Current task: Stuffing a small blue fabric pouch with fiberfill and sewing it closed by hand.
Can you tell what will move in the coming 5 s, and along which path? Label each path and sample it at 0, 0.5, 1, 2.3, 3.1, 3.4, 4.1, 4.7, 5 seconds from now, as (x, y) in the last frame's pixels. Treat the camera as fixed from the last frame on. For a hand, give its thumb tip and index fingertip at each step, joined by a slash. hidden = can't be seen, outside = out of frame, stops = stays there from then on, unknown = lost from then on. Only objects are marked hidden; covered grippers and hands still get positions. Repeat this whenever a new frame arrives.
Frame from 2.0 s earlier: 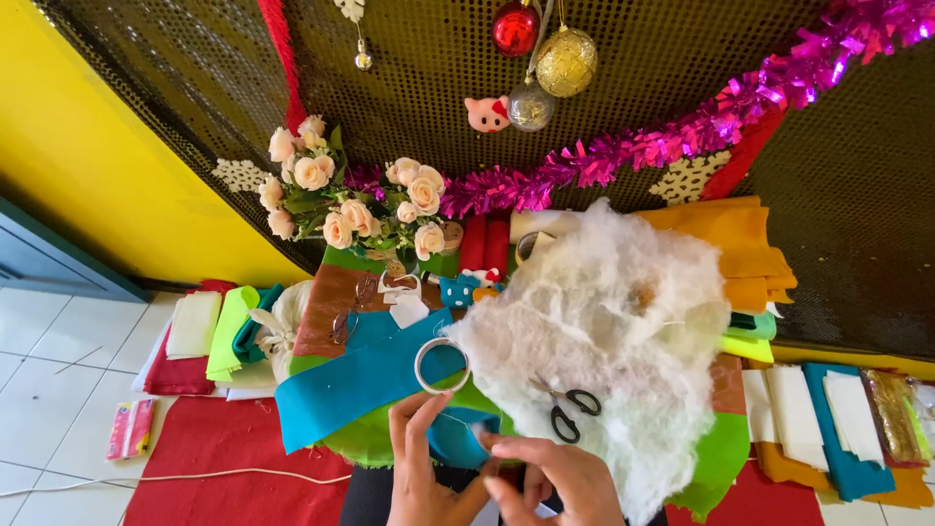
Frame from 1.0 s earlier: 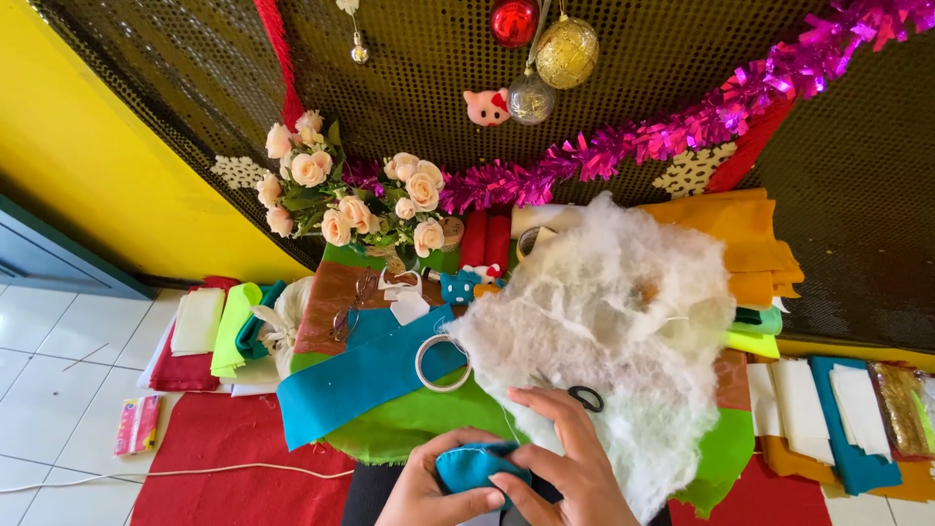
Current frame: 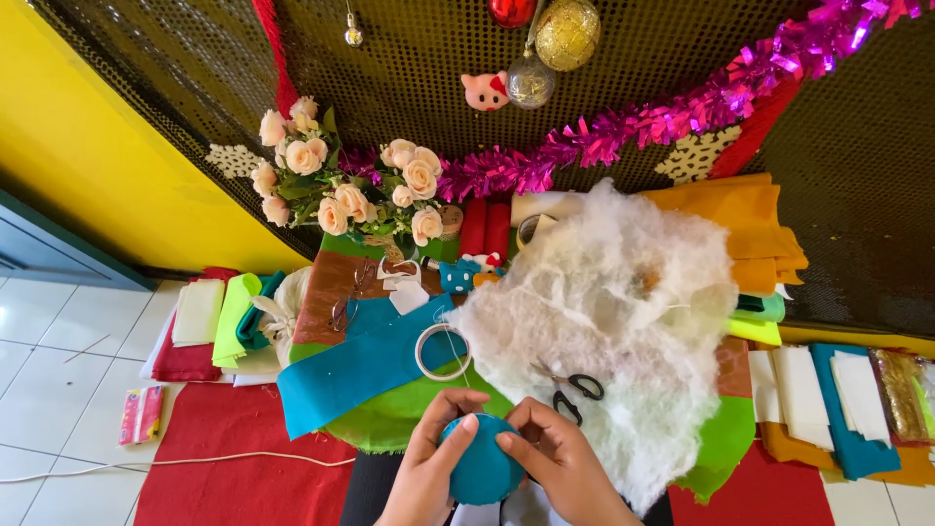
small round blue felt pouch: (481, 459) (495, 415) (488, 421) (494, 428) (492, 432) (481, 450) (471, 449) (486, 462) (497, 451)
left hand: (473, 417)/(484, 398) (496, 430)/(491, 420) (486, 423)/(481, 446) (488, 434)/(490, 453) (483, 430)/(490, 438) (498, 484)/(493, 438) (494, 480)/(488, 442) (512, 476)/(487, 449) (489, 442)/(487, 432)
right hand: (503, 437)/(510, 443) (537, 405)/(529, 417) (526, 410)/(521, 431) (519, 426)/(509, 417) (505, 436)/(499, 431) (488, 475)/(489, 435) (493, 470)/(499, 445) (505, 439)/(511, 452) (523, 428)/(528, 447)

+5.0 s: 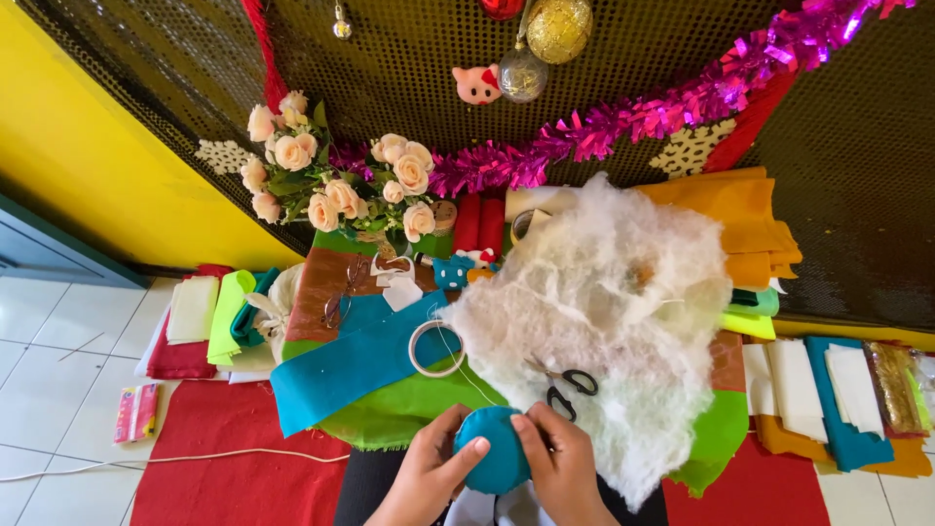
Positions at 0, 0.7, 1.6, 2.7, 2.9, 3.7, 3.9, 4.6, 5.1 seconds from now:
small round blue felt pouch: (492, 449) (495, 439) (448, 434) (359, 367) stops
black-handled scissors: (562, 386) (562, 386) (562, 386) (565, 387) (577, 386) (588, 503) (592, 500) (625, 486) (617, 489)
left hand: (485, 439)/(482, 429) (488, 448)/(488, 470) (460, 444)/(444, 412) (555, 448)/(553, 468) (560, 454)/(550, 481) (534, 439)/(534, 451) (535, 439)/(534, 453) (561, 499)/(574, 462) (483, 309)/(498, 262)
right hand: (519, 425)/(524, 444) (524, 413)/(527, 441) (487, 441)/(489, 434) (567, 407)/(584, 391) (566, 416)/(597, 384) (584, 513)/outside (588, 509)/(586, 517) (616, 493)/(607, 487) (613, 498)/(602, 484)

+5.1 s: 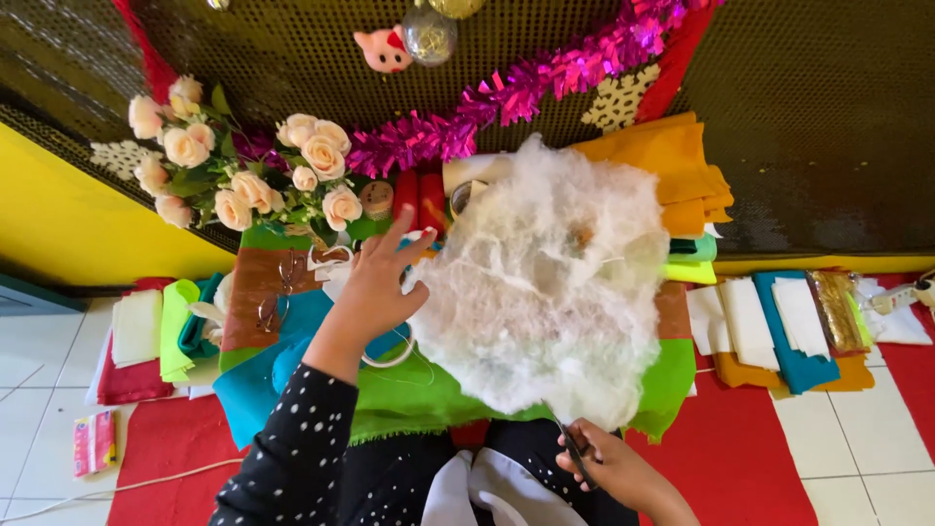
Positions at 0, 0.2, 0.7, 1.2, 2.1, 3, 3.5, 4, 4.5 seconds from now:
black-handled scissors: (573, 450) (572, 453) (553, 449) (542, 463) (537, 455) (523, 428) (521, 422) (527, 414) (510, 411)
left hand: (421, 288)/(432, 237) (415, 309)/(409, 267) (503, 416)/(518, 434) (493, 409)/(493, 418) (494, 421)/(495, 427) (491, 428)/(489, 433) (489, 429)/(489, 429) (469, 405)/(480, 416) (481, 416)/(490, 429)
right hand: (573, 458)/(562, 445) (561, 464)/(563, 455) (547, 469)/(556, 453) (534, 470)/(552, 484) (531, 475)/(553, 473) (514, 432)/(531, 453) (516, 439)/(536, 444) (519, 419)/(537, 442) (501, 415)/(519, 442)

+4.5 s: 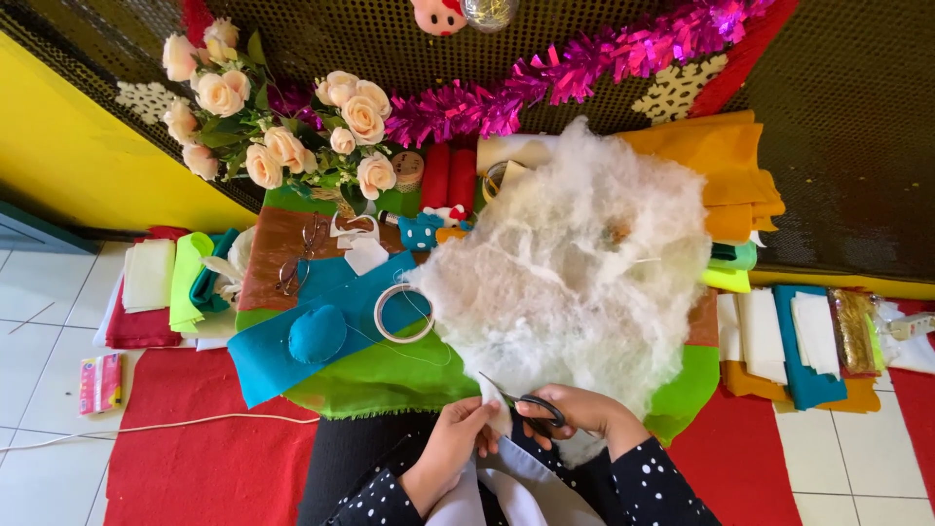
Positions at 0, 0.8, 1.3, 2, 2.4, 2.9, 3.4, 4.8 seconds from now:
small round blue felt pouch: (317, 335) (317, 335) (317, 335) (317, 335) (326, 323) (342, 327) (446, 391) (462, 409)
black-handled scissors: (527, 405) (522, 392) (553, 356) (574, 361) stops
small tuft of white fiberfill: (497, 412) (498, 411) (486, 401) (499, 405) (556, 405) (561, 385) (503, 372) hidden
left hand: (493, 404)/(502, 418) (497, 412)/(502, 427) (488, 415)/(483, 416) (493, 439)/(474, 356) (357, 337)/(297, 294) (374, 347)/(331, 287) (480, 418)/(439, 349) (492, 439)/(454, 364)
right hand: (516, 407)/(531, 435) (513, 402)/(523, 412) (557, 382)/(555, 351) (516, 409)/(517, 392) (567, 408)/(551, 393) (558, 393)/(551, 376) (508, 392)/(518, 381) (467, 440)/(479, 423)

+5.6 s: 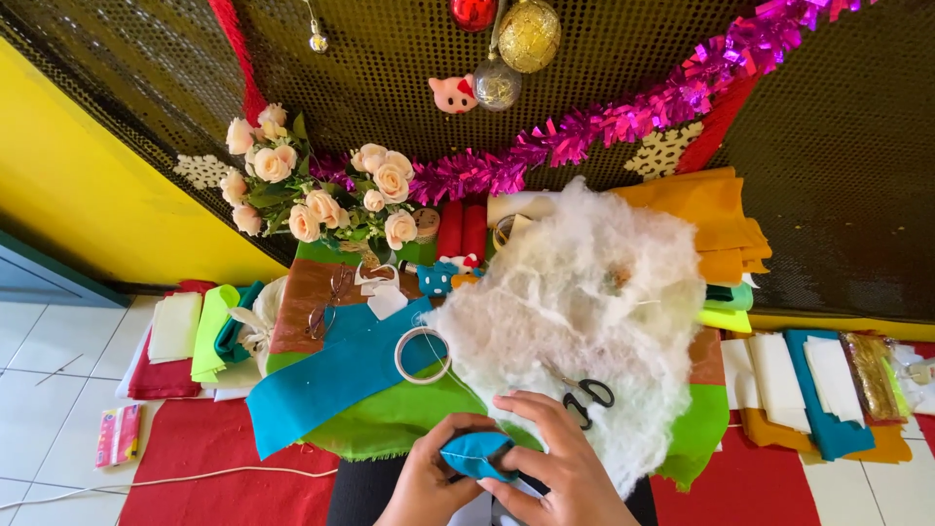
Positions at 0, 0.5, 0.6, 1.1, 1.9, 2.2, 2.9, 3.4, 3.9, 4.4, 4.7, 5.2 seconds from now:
small round blue felt pouch: (478, 454) (474, 447) (475, 447) (481, 452) (484, 444) (481, 454) (491, 448) (489, 452) (489, 460) (488, 459) (502, 448) (501, 445)
left hand: (490, 483)/(491, 428) (496, 477)/(492, 432) (500, 474)/(489, 429) (500, 478)/(491, 435) (500, 469)/(485, 424) (502, 484)/(493, 439) (493, 443)/(487, 425) (490, 446)/(484, 431) (504, 465)/(478, 429) (501, 457)/(486, 436) (481, 442)/(489, 426) (503, 465)/(498, 440)
right hand: (484, 483)/(505, 478) (489, 474)/(514, 468) (488, 473)/(517, 469) (504, 467)/(510, 448) (510, 460)/(512, 437) (502, 465)/(511, 459) (513, 443)/(521, 449) (510, 440)/(516, 445) (509, 441)/(512, 447) (506, 446)/(512, 447) (524, 427)/(525, 442) (528, 423)/(524, 440)

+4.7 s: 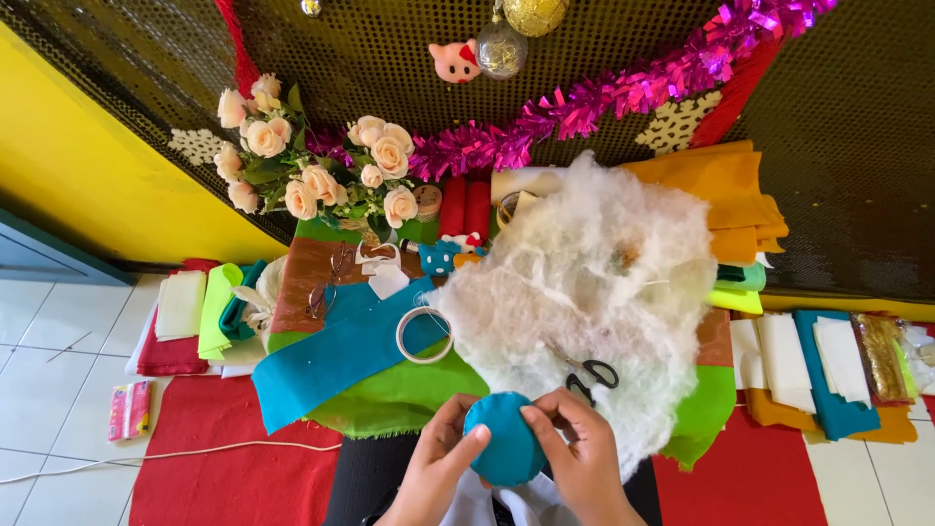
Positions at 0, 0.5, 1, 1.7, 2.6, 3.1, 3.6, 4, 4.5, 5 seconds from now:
small round blue felt pouch: (505, 437) (505, 433) (508, 432) (481, 433) (485, 448) (341, 394) (378, 358) stops
black-handled scissors: (583, 374) (583, 374) (583, 374) (583, 374) (583, 374) (576, 387) (583, 377) (605, 382) (508, 394) (395, 412)
left hand: (484, 428)/(493, 411) (506, 452)/(502, 425) (505, 446)/(501, 427) (484, 440)/(473, 400) (500, 458)/(496, 424) (339, 400)/(318, 369) (381, 349)/(362, 334) (386, 361)/(343, 337) (502, 453)/(482, 381) (405, 408)/(423, 385)
right hand: (528, 414)/(529, 428) (532, 410)/(528, 426) (521, 420)/(531, 425) (507, 446)/(512, 433) (509, 447)/(516, 444) (557, 402)/(566, 376) (585, 398)/(598, 376) (603, 412)/(625, 382) (525, 432)/(527, 404) (544, 451)/(536, 373)

